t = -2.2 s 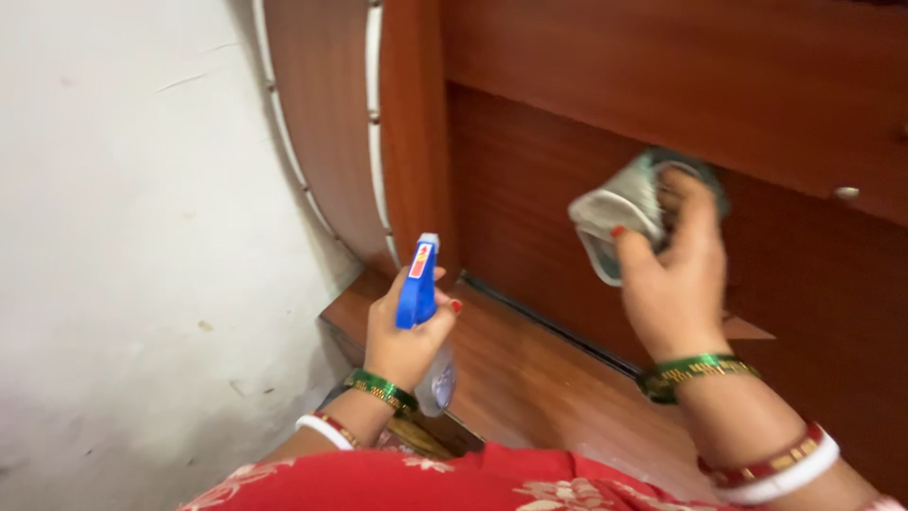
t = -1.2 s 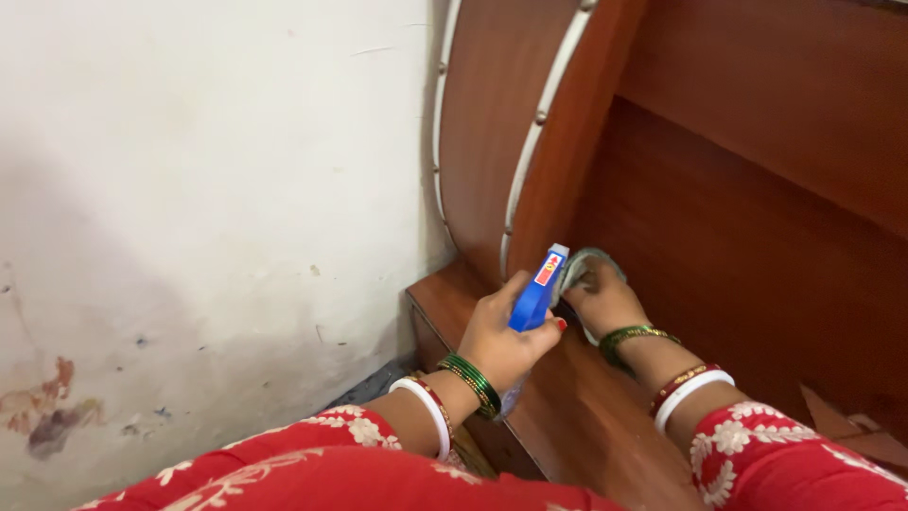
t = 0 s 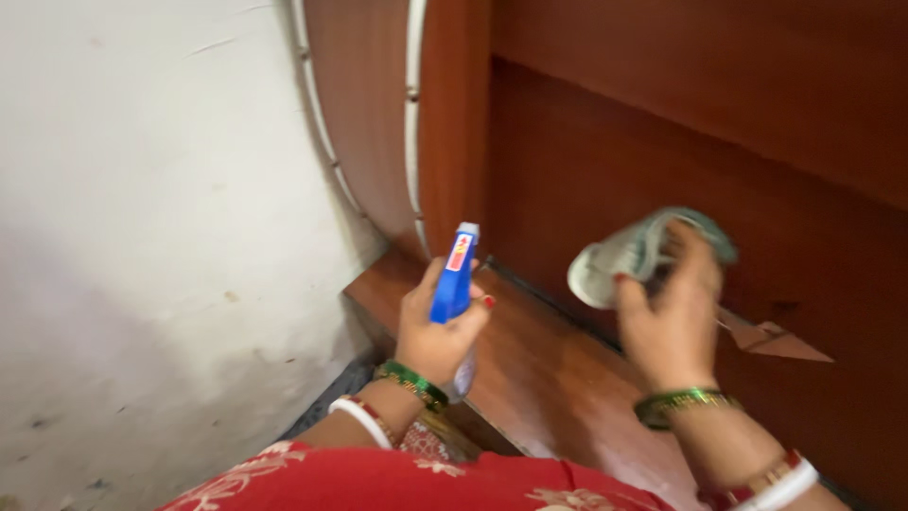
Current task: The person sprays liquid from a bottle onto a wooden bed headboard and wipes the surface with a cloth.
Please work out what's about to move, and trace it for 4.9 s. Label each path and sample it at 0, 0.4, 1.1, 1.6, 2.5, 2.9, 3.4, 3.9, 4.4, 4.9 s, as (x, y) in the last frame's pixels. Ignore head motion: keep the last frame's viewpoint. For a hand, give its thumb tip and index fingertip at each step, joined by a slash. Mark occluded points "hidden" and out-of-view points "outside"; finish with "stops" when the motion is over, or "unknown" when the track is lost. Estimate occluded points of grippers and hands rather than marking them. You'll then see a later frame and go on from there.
grey and teal cloth: (641, 253) (510, 215) (663, 341) (539, 272) (563, 310) (693, 407) outside (612, 386) (542, 335) (537, 276)
right hand: (628, 279)/(675, 227) (502, 246)/(512, 195) (672, 361)/(691, 317) (541, 290)/(553, 257) (572, 342)/(578, 301) (719, 430)/(720, 406) outside/(812, 498) (629, 396)/(617, 353) (552, 340)/(542, 310) (473, 303)/(469, 273)

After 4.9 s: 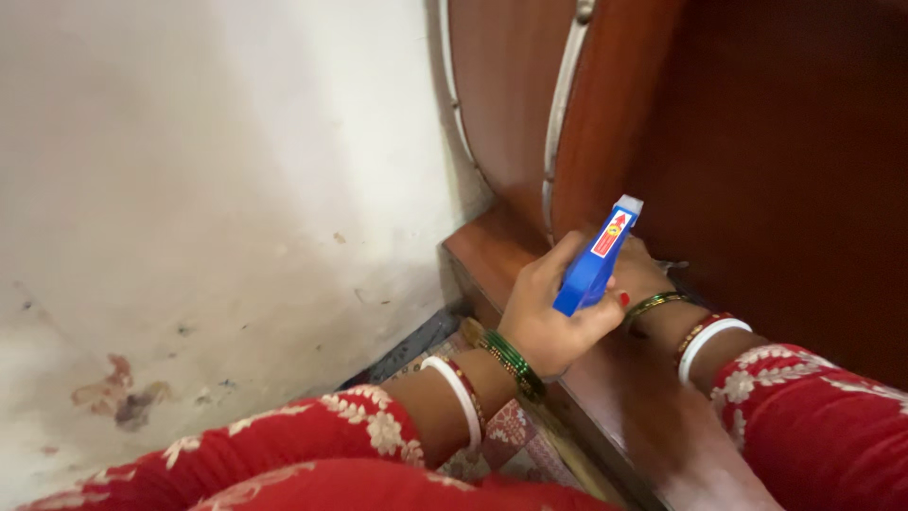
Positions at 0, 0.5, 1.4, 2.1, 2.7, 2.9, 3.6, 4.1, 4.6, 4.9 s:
clear spray bottle with blue nozzle: (582, 290) (590, 291) (581, 294) (592, 298) (571, 288) (577, 290) (583, 296) (587, 300) (613, 319) (585, 293)
grey and teal cloth: (667, 265) (706, 328) (789, 462) outside outside outside (837, 380) outside (890, 424) (872, 433)
left hand: (621, 301)/(603, 275) (628, 303)/(607, 278) (618, 304)/(619, 257) (628, 308)/(633, 265) (609, 299)/(613, 252) (612, 300)/(615, 255) (620, 308)/(620, 261) (625, 311)/(627, 269) (650, 331)/(648, 289) (620, 304)/(622, 259)
right hand: (581, 285)/(579, 249) (596, 283)/(590, 255) (831, 479)/(797, 428) outside outside outside (891, 403)/(891, 390) outside outside outside

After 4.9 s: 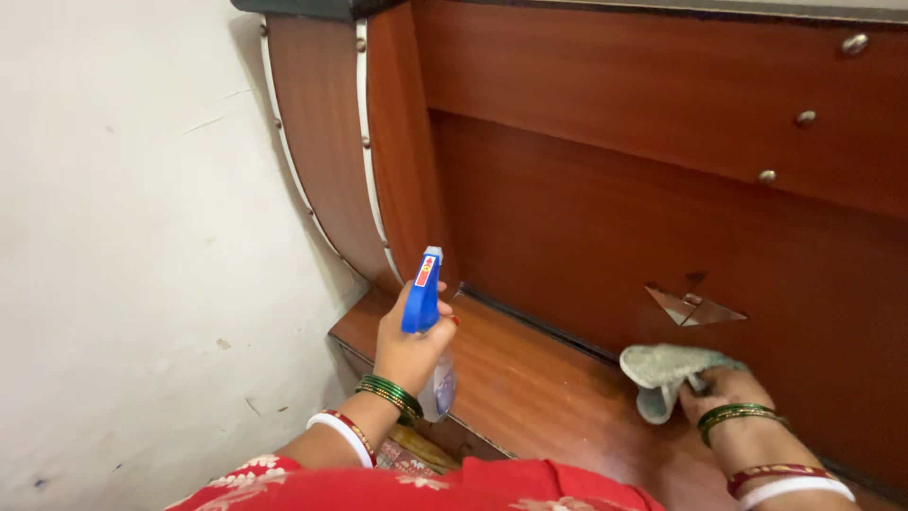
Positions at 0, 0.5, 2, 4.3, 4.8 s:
clear spray bottle with blue nozzle: (423, 321) (417, 322) (503, 344) (397, 154) (460, 126)
grey and teal cloth: (670, 373) (656, 371) (524, 363) (305, 77) hidden
left hand: (448, 321)/(441, 290) (446, 320)/(436, 291) (533, 362)/(505, 306) (271, 19)/(266, 9) unknown
right hand: (713, 364)/(703, 358) (687, 357)/(690, 352) (534, 333)/(512, 287) (338, 15)/(348, 26) outside/(390, 1)

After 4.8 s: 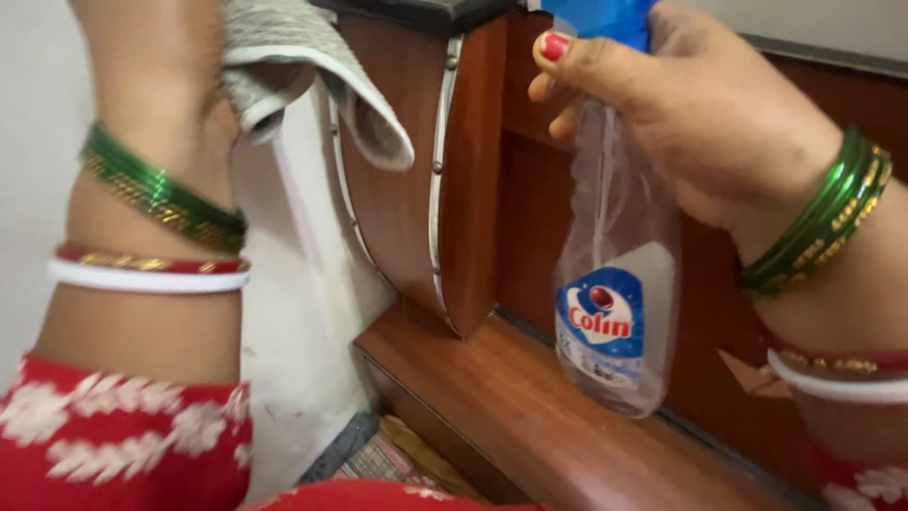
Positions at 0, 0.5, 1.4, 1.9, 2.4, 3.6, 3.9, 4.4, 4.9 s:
clear spray bottle with blue nozzle: (613, 220) (605, 157) (531, 263) (522, 269) (538, 289) (519, 301) (480, 269) (485, 317) (568, 323)
grey and teal cloth: hidden hidden outside outside (406, 23) (339, 87) (323, 103) (361, 161) (378, 79)
right hand: (559, 48)/(549, 46) outside (508, 158)/(527, 152) (508, 179)/(521, 168) (523, 206)/(539, 193) (498, 226)/(513, 208) (442, 190)/(455, 192) (437, 268)/(457, 270) (532, 284)/(559, 276)

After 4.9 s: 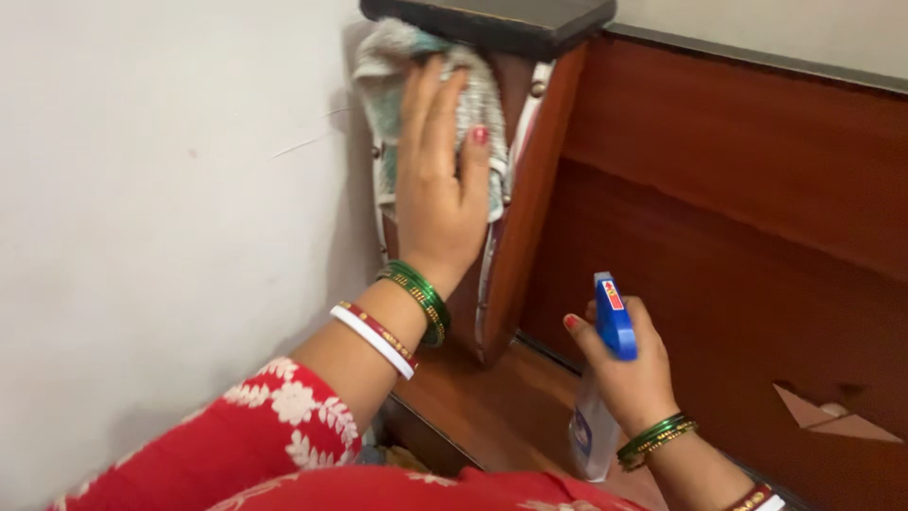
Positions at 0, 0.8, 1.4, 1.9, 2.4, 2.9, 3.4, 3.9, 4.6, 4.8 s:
clear spray bottle with blue nozzle: (607, 362) (588, 362) (569, 360) (581, 356) (580, 365) (580, 365) (585, 370) (584, 363) stops
grey and teal cloth: (430, 116) (403, 117) (485, 143) (458, 271) (457, 150) (434, 176) (403, 149) (418, 202) (403, 263) (402, 242)
left hand: (465, 137)/(451, 77) (439, 117)/(410, 59) (522, 187)/(510, 110) (485, 305)/(466, 246) (493, 195)/(463, 126) (469, 215)/(432, 148) (420, 186)/(415, 114) (422, 220)/(403, 165) (380, 227)/(369, 227) (377, 197)/(371, 200)
right hand: (570, 322)/(593, 312) (553, 333)/(574, 318) (529, 338)/(552, 321) (541, 334)/(564, 318) (541, 343)/(561, 324) (542, 343)/(562, 324) stops

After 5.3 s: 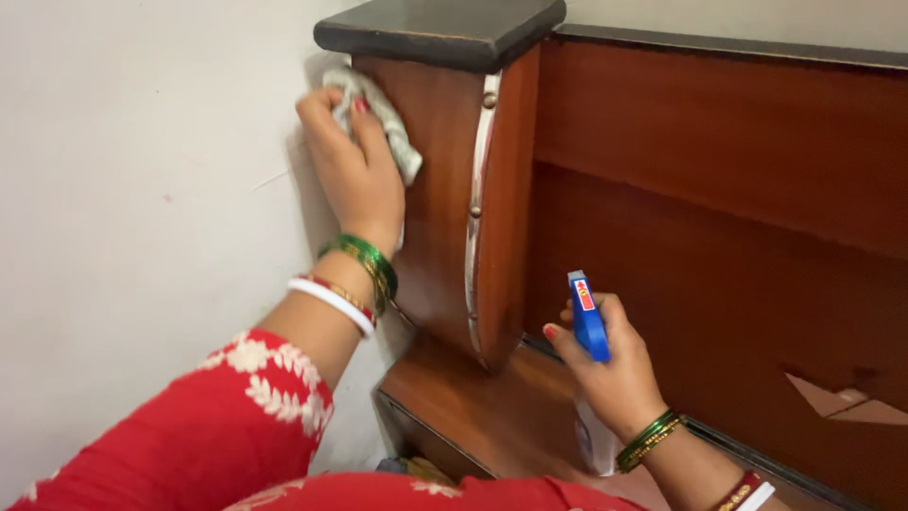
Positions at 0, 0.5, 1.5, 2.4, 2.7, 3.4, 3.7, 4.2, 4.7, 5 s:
clear spray bottle with blue nozzle: (593, 355) (594, 355) (619, 360) (633, 350) (624, 355) (570, 447) outside outside outside (525, 503)
grey and teal cloth: (375, 124) (390, 219) (466, 179) (491, 241) (470, 166) (488, 283) (480, 272) (467, 349) (415, 385) (403, 362)
left hand: (357, 117)/(342, 102) (381, 209)/(361, 191) (505, 200)/(468, 170) (524, 251)/(489, 225) (501, 184)/(449, 129) (483, 290)/(457, 246) (467, 264)/(427, 232) (437, 328)/(439, 318) (401, 364)/(398, 347) (395, 366)/(381, 339)
right hand: (550, 330)/(573, 311) (550, 330)/(572, 312) (570, 347)/(587, 320) (587, 340)/(600, 314) (580, 340)/(596, 318) (528, 442)/(551, 410) (524, 483)/(543, 464) (513, 487)/(528, 469) (492, 484)/(506, 459) (487, 431)/(496, 419)

